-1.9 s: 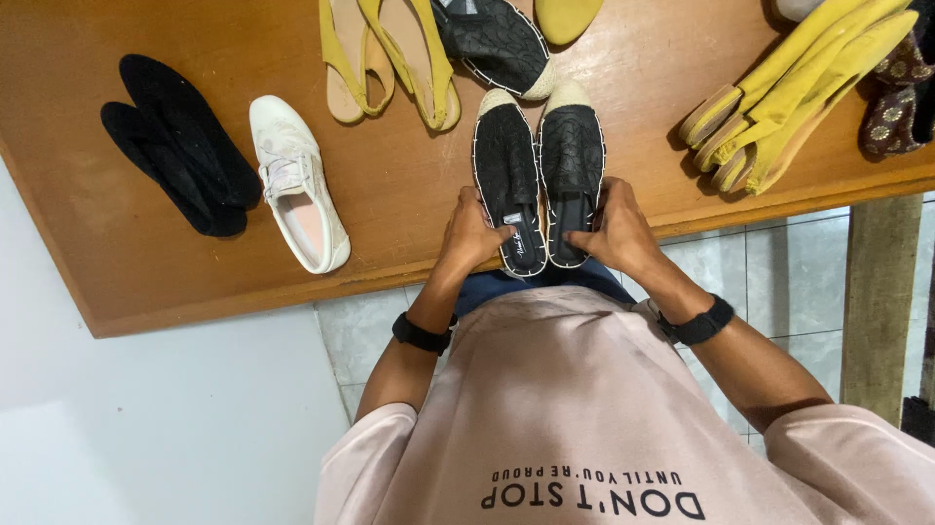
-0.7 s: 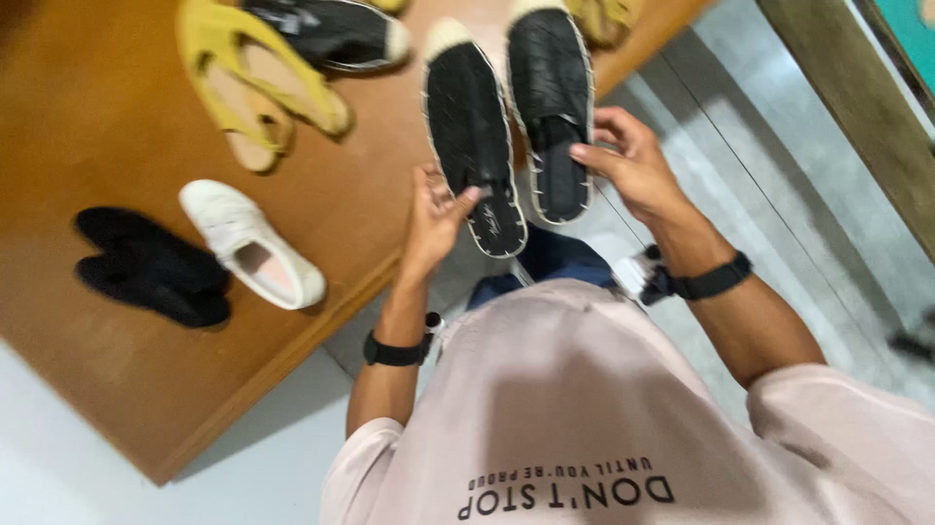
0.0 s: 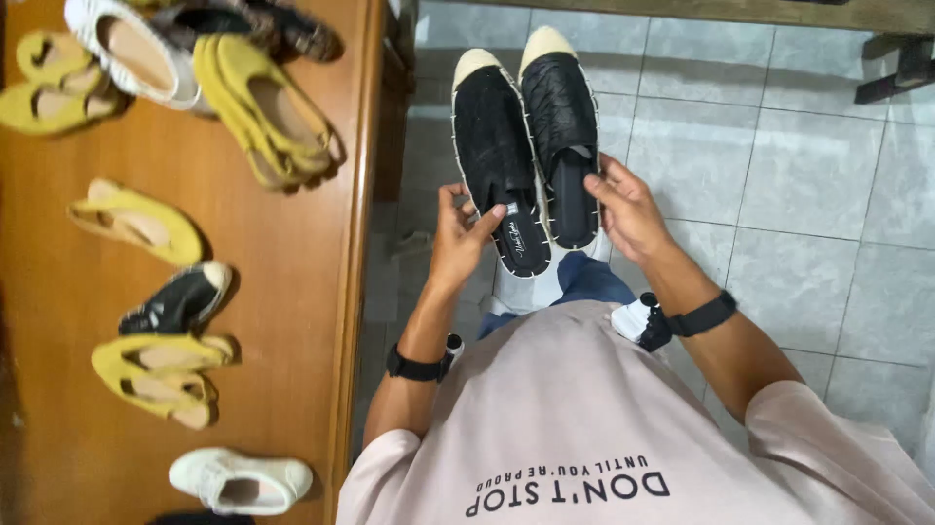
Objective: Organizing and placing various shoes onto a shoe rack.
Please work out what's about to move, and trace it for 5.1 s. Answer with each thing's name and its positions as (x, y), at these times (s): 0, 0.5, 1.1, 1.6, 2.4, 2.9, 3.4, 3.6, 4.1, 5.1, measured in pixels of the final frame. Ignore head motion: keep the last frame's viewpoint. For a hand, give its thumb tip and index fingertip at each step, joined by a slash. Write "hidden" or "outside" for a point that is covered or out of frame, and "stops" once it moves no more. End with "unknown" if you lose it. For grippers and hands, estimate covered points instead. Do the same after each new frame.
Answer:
black espadrille mule with cream toe: (498, 157) (668, 34) outside outside outside outside outside outside outside outside
black espadrille mule with cream toe: (561, 136) (736, 27) outside outside outside outside outside outside stops
left hand: (498, 208)/(475, 189) (664, 69)/(636, 56) outside outside outside outside outside outside outside outside
right hand: (588, 181)/(579, 155) (782, 50)/(763, 34) outside outside outside outside outside outside outside outside

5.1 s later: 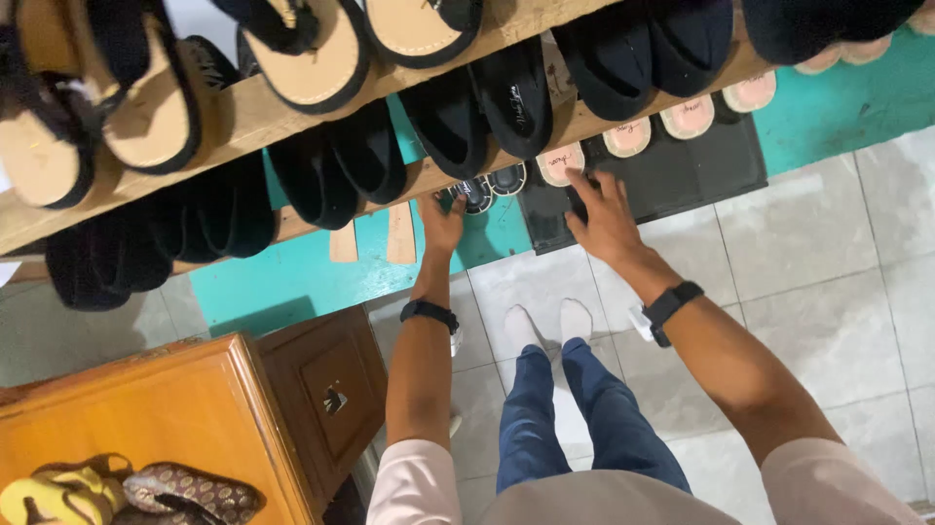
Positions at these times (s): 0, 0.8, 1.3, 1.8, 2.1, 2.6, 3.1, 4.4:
left hand: (463, 197)/(443, 181) (375, 522)/(366, 505) outside outside outside outside outside outside
right hand: (569, 217)/(569, 171) (512, 421)/(499, 402) outside outside outside outside outside outside

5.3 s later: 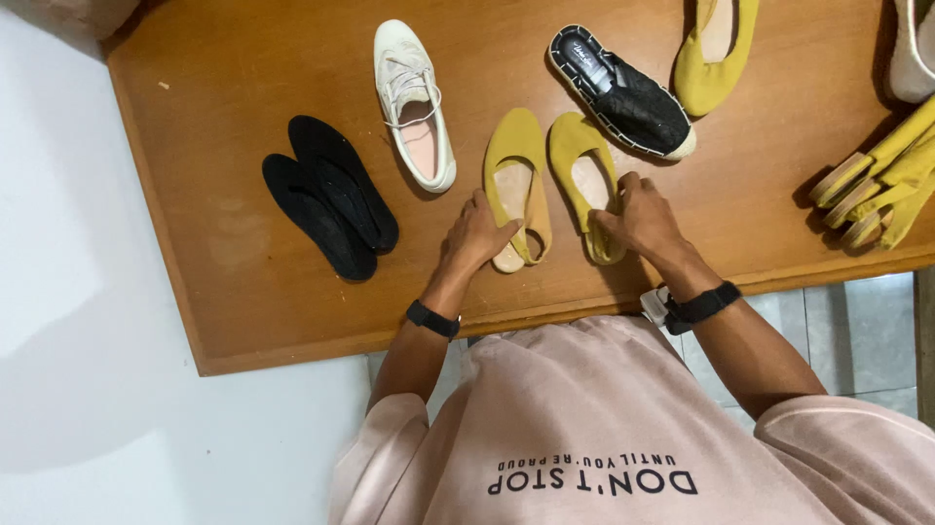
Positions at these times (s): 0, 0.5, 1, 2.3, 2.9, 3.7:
yellow slingback flat: (516, 187) (509, 181) (522, 172) (683, 229) (854, 358) outside
yellow slingback flat: (586, 184) (565, 177) (572, 168) (765, 268) (905, 430) outside
left hand: (518, 224)/(480, 196) (530, 224)/(500, 197) (518, 224)/(513, 192) (682, 352)/(686, 289) (873, 498)/(913, 448) outside
right hand: (595, 215)/(622, 187) (593, 210)/(610, 181) (608, 199)/(612, 176) (745, 371)/(803, 349) outside outside

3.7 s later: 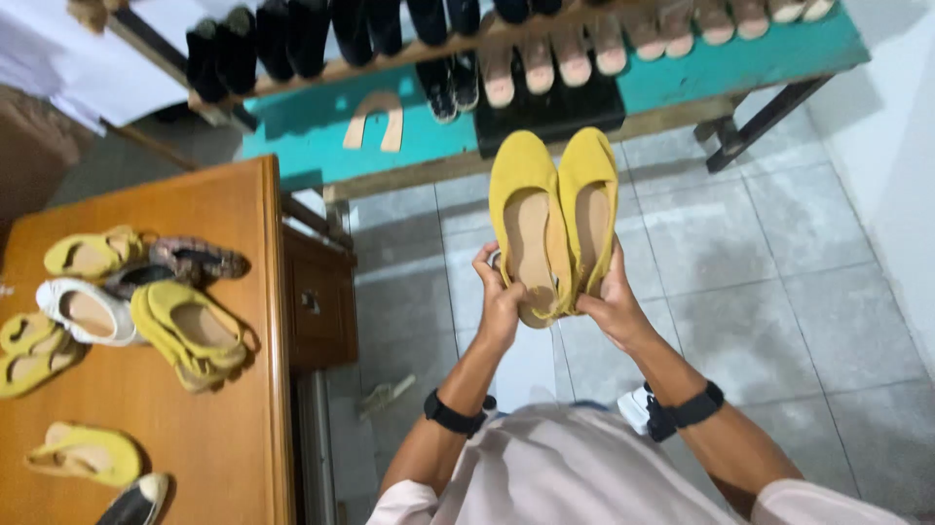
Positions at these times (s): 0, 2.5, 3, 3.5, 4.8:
yellow slingback flat: (530, 226) outside outside outside outside
yellow slingback flat: (589, 213) hidden hidden outside outside
left hand: (522, 289)/(497, 244) outside outside outside outside

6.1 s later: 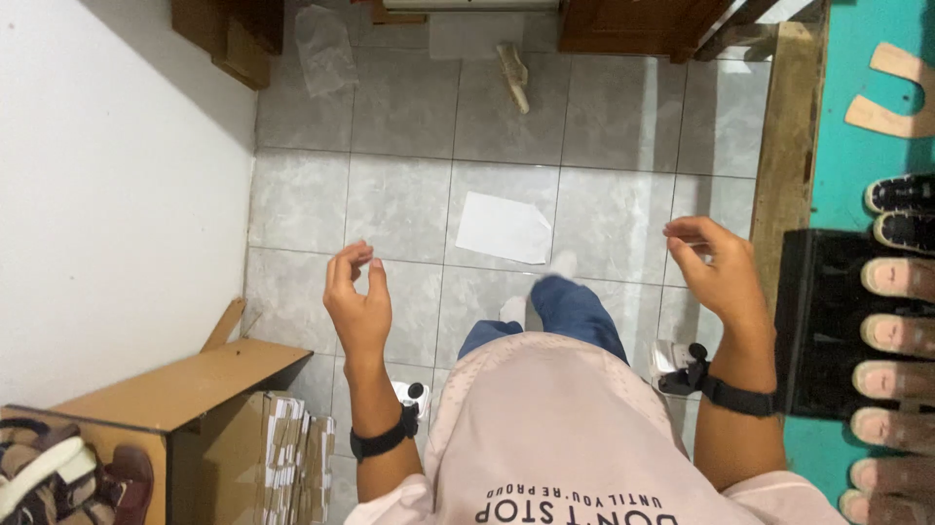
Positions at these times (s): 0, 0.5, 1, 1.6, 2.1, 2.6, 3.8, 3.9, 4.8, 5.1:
left hand: (375, 263)/(369, 249) (435, 19)/(433, 8) outside outside outside outside outside outside outside outside
right hand: (672, 240)/(673, 225) (699, 25)/(699, 14) outside outside outside outside outside outside outside outside

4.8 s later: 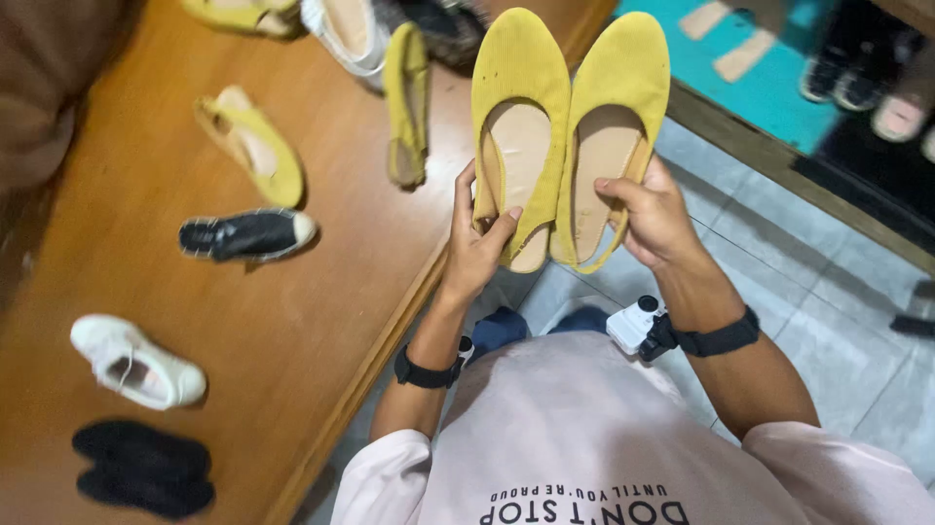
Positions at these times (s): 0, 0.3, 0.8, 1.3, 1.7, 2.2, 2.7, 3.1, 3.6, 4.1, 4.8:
yellow slingback flat: (519, 139) (657, 156) outside outside outside outside outside hidden hidden hidden hidden
yellow slingback flat: (612, 141) (777, 192) outside outside outside outside hidden hidden hidden hidden hidden
left hand: (518, 209)/(488, 157) (675, 225)/(660, 167) outside outside outside outside unknown
right hand: (600, 186)/(601, 141) (755, 272)/(772, 193) outside outside outside outside unknown

